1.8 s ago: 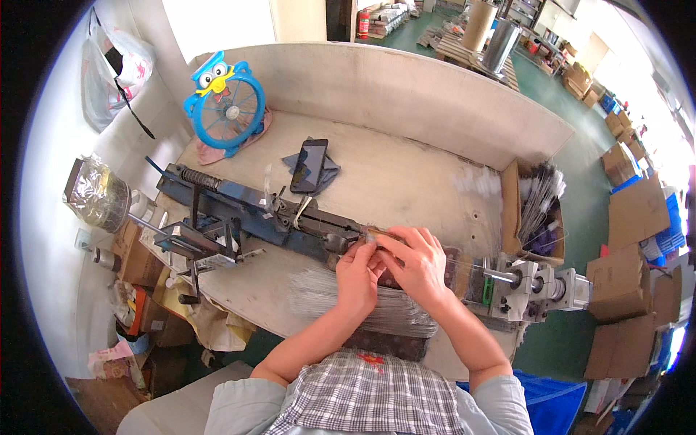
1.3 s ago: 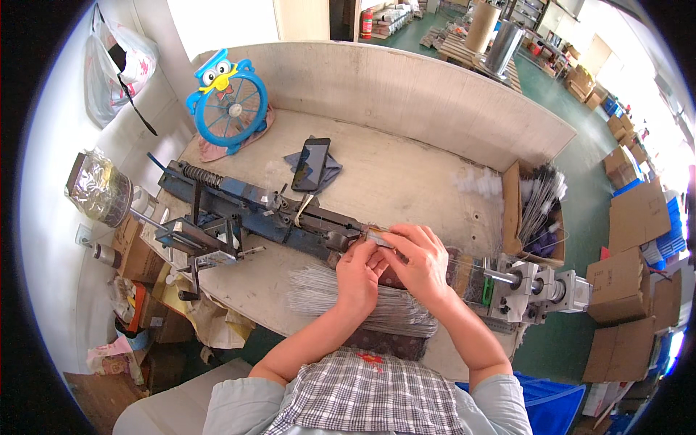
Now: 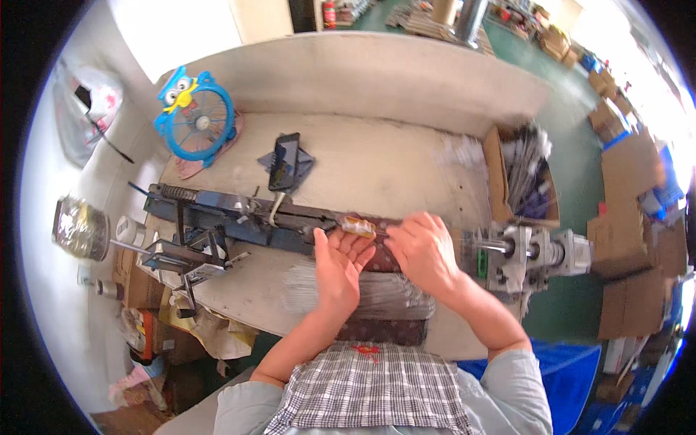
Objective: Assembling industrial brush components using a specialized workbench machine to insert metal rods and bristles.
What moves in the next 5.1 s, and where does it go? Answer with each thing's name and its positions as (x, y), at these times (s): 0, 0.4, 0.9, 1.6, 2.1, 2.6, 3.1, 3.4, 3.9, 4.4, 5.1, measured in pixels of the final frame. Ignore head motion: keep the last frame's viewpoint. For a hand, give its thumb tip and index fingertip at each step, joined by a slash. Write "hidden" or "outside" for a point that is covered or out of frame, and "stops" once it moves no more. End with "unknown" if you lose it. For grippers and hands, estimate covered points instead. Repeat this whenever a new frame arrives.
white clamp lever handle: hidden (341, 260) (341, 260) (315, 250) (288, 246) (288, 246) (288, 246) (288, 246) (298, 249) (342, 258) (337, 257)
brass bristle holder: (359, 228) (357, 238) (357, 238) (357, 238) (357, 238) (357, 238) (357, 238) (357, 238) (357, 238) (357, 238) (363, 254)
wire brush with white bristles: (391, 232) (406, 236) (406, 236) (406, 236) (438, 248) (413, 183) (405, 182) hidden hidden hidden hidden
wire brush with white bristles: hidden hidden hidden hidden (517, 159) (440, 167) (421, 171) (399, 208) (409, 230) (400, 227) (395, 227)
left hand: (316, 228)/(354, 220) (293, 263)/(300, 253) (176, 298)/(185, 297) (310, 228)/(331, 242) (426, 279)/(429, 282) (452, 225)/(452, 225) (458, 218)/(460, 212) (383, 261)/(389, 252) (291, 235)/(324, 252) (351, 251)/(351, 250) (229, 264)/(239, 267)
right hand: (393, 243)/(393, 235) (394, 279)/(396, 278) (423, 282)/(417, 277) (442, 284)/(437, 275) (528, 223)/(523, 206) (475, 222)/(472, 212) (459, 232)/(460, 226) (442, 237)/(440, 233) (346, 228)/(345, 226) (378, 231)/(372, 224) (373, 257)/(372, 247)

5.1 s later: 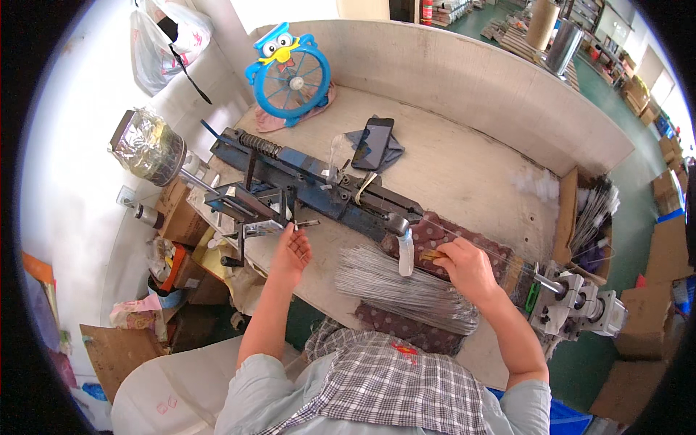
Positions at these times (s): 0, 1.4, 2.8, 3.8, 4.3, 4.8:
brass bristle holder: (432, 256) (444, 223) stops
left hand: (292, 227)/(300, 233) (430, 228)/(435, 237) (432, 231)/(436, 227) (426, 228)/(434, 227) (428, 229)/(435, 226) (421, 225)/(438, 222)
right hand: (440, 261)/(442, 252) (451, 229)/(452, 221) (448, 243)/(449, 229) (444, 241)/(447, 227) (445, 241)/(450, 226) (456, 244)/(462, 231)

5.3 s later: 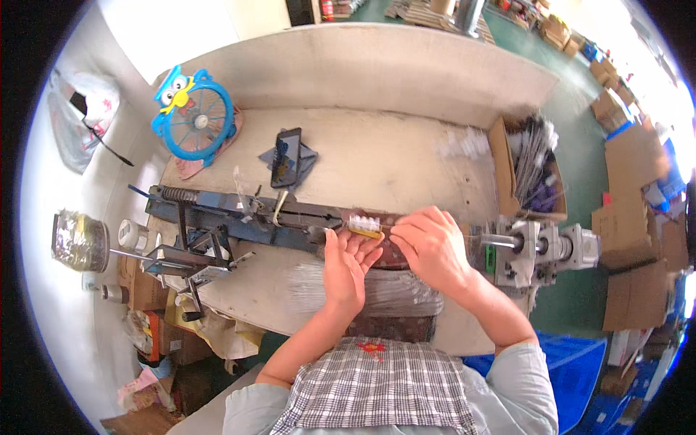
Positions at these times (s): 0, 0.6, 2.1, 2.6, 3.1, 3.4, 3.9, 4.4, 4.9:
white clamp lever handle: hidden (308, 250) (308, 250) (308, 250) (311, 250) (349, 257) (340, 254) stops
brass bristle holder: (365, 232) (362, 237) (362, 237) (362, 237) (362, 237) (361, 237) (359, 237) (370, 248) (394, 228)
black bristle cutter crank handle: (193, 315) (175, 306) (189, 314) stops
wire brush with white bristles: (405, 231) (413, 230) (412, 236) (413, 201) hidden hidden hidden hidden hidden
wire brush with white bristles: hidden hidden (505, 150) (417, 178) (417, 230) (413, 229) (402, 228) stops
left hand: (329, 230)/(364, 223) (173, 300)/(184, 298) (458, 234)/(457, 225) (455, 230)/(460, 221) (320, 260)/(331, 257) (345, 243)/(346, 262) (358, 253)/(352, 252) (238, 263)/(246, 265) (310, 265)/(316, 269)
right hand: (401, 240)/(400, 231) (414, 268)/(417, 265) (499, 219)/(493, 204) (468, 236)/(468, 229) (353, 227)/(356, 224) (349, 227)/(354, 223) (379, 257)/(370, 244) (380, 252)/(374, 240) (404, 231)/(399, 223)

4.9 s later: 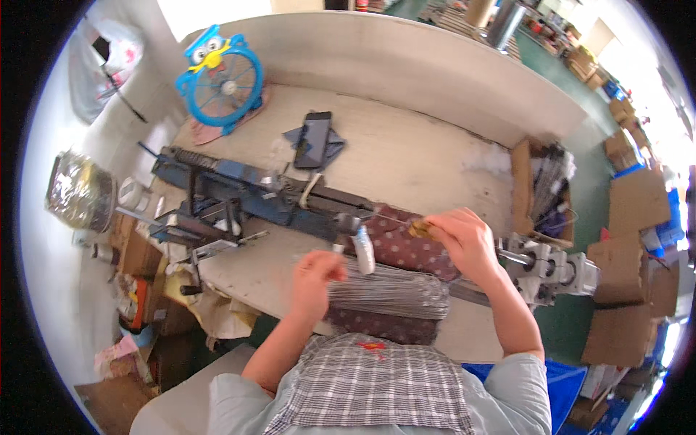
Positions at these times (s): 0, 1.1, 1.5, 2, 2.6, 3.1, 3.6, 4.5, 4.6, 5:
brass bristle holder: (422, 228) (403, 222) (396, 223) (392, 215) (386, 213) (389, 213) (390, 214) (393, 215) (393, 217) (394, 229)
wire brush with white bristles: (413, 224) (442, 230) (433, 229) (433, 229) (431, 229) (431, 230) (434, 231) (431, 232) (432, 236) (446, 233)
left hand: (330, 253)/(334, 258) (385, 223)/(395, 233) (372, 218)/(391, 216) (387, 224)/(391, 218) (372, 221)/(386, 218) (379, 220)/(387, 216) (389, 222)/(391, 217) (368, 218)/(388, 213) (356, 218)/(388, 214) (366, 229)/(382, 223)
right hand: (433, 233)/(429, 223) (405, 218)/(404, 216) (394, 229)/(397, 211) (409, 232)/(408, 219) (393, 230)/(391, 213) (404, 234)/(405, 217) (408, 233)/(408, 220) (420, 235)/(422, 223) (422, 241)/(423, 233) (426, 248)/(428, 240)

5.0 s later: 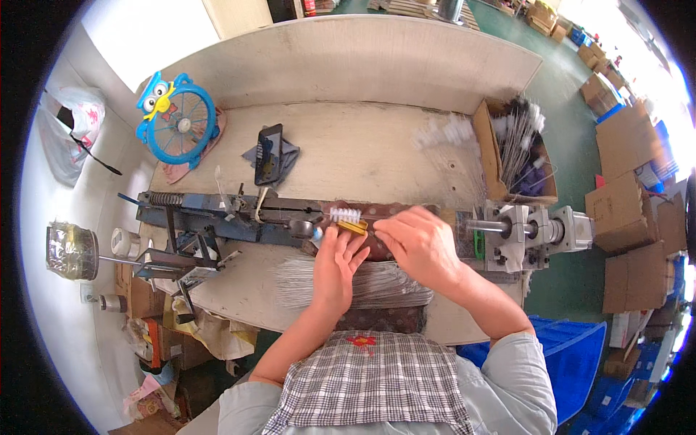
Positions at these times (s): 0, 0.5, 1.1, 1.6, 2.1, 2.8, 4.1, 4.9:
white clamp lever handle: (319, 235) (319, 235) (337, 249) (264, 239) (264, 239) (279, 250) (323, 251) (323, 251)
brass bristle holder: (352, 226) (349, 229) (349, 229) (349, 229) (349, 229) hidden (354, 242) (394, 213)
wire brush with white bristles: (391, 221) (397, 225) (397, 225) (397, 225) (405, 193) hidden hidden hidden
wire brush with white bristles: hidden hidden hidden (488, 123) (414, 139) (396, 219) stops
left hand: (323, 232)/(343, 222) (175, 299)/(185, 297) (350, 250)/(352, 246) (373, 265)/(387, 277) (445, 211)/(444, 207) (291, 243)/(314, 250) (227, 264)/(236, 266) (373, 227)/(381, 227)
right hand: (384, 238)/(384, 230) (404, 268)/(407, 266) (427, 273)/(421, 267) (518, 205)/(509, 189) (475, 204)/(469, 190) (331, 222)/(332, 217) (360, 243)/(361, 236) (404, 218)/(403, 207)

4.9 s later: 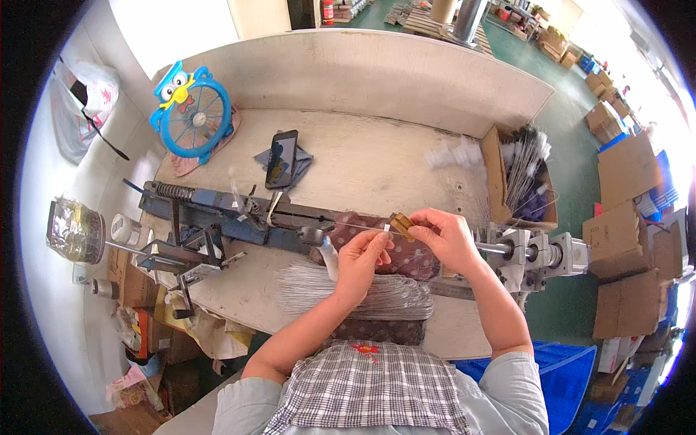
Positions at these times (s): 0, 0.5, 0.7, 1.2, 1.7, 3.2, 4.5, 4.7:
brass bristle holder: (402, 225) (370, 215) (361, 219) (362, 228) (350, 220) (354, 220) (359, 240) (359, 240)
black bristle cutter crank handle: (184, 313) (184, 313) (184, 313) (184, 313) (184, 313) (184, 313) (184, 313) (168, 303)
left hand: (382, 238)/(389, 238) (346, 230)/(353, 232) (350, 228)/(359, 235) (330, 224)/(357, 225) (345, 230)/(351, 226) (354, 230)/(357, 224) (207, 280)/(220, 278) (162, 299)/(173, 297)
right hand: (413, 231)/(412, 220) (383, 224)/(384, 215) (366, 222)/(368, 216) (359, 234)/(363, 218) (369, 236)/(365, 224) (371, 238)/(368, 223) (400, 277)/(404, 278) (402, 278)/(405, 273)

